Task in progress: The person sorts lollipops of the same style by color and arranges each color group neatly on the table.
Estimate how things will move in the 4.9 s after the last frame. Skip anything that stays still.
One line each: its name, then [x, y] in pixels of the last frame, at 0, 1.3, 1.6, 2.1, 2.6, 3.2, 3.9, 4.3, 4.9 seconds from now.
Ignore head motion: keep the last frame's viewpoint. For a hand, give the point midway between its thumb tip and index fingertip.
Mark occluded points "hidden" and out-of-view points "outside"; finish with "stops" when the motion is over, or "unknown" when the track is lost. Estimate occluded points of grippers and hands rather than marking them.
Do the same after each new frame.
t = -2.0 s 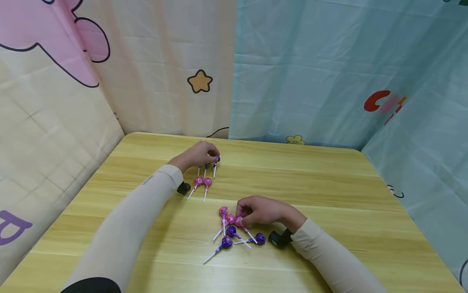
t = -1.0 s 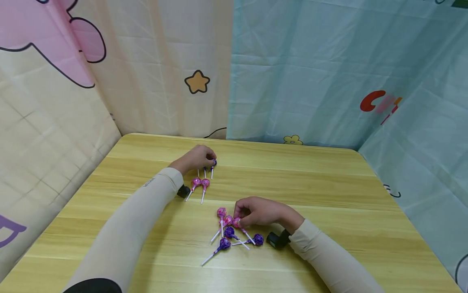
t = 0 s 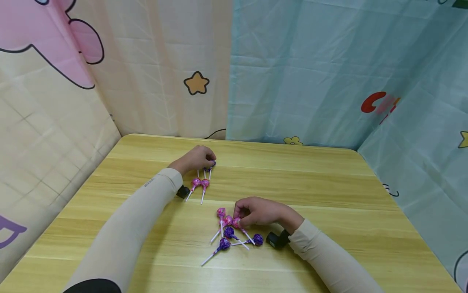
pink lollipop: [241, 226] [241, 227] [240, 228] [239, 228] [239, 228] [239, 228] [240, 224] [238, 213] [224, 187]
left hand: [213, 163] [213, 163] [213, 162] [218, 169] [221, 206] [222, 218] stops
right hand: [235, 225] [236, 226] [235, 226] [235, 227] [234, 227] [235, 226] [234, 222] [232, 209] [221, 182]

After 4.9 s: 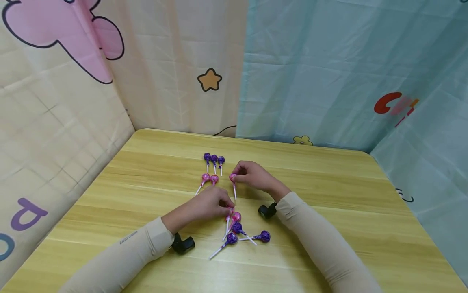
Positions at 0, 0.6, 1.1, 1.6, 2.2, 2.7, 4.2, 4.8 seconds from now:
pink lollipop: [233, 182] [222, 180] stops
right hand: [230, 178] [220, 176] [220, 179] [220, 179] [227, 178] [242, 192] [259, 235] [255, 230]

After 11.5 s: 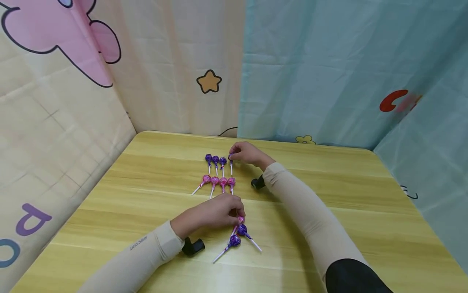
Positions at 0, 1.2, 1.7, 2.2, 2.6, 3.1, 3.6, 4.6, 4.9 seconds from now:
right hand: [228, 157] [227, 161] [229, 161] [235, 163] [242, 178] [249, 194] [244, 226] [240, 236] [241, 237]

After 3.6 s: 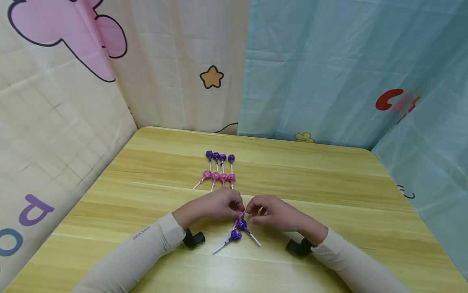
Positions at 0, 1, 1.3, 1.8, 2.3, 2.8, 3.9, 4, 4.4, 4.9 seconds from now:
pink lollipop: [239, 216] [238, 217] [239, 216] [239, 216] [239, 217] [238, 214] [242, 180] stops
left hand: [239, 217] [239, 217] [239, 216] [239, 216] [239, 217] [238, 213] [243, 178] stops
right hand: [246, 219] [242, 229] [243, 229] stops

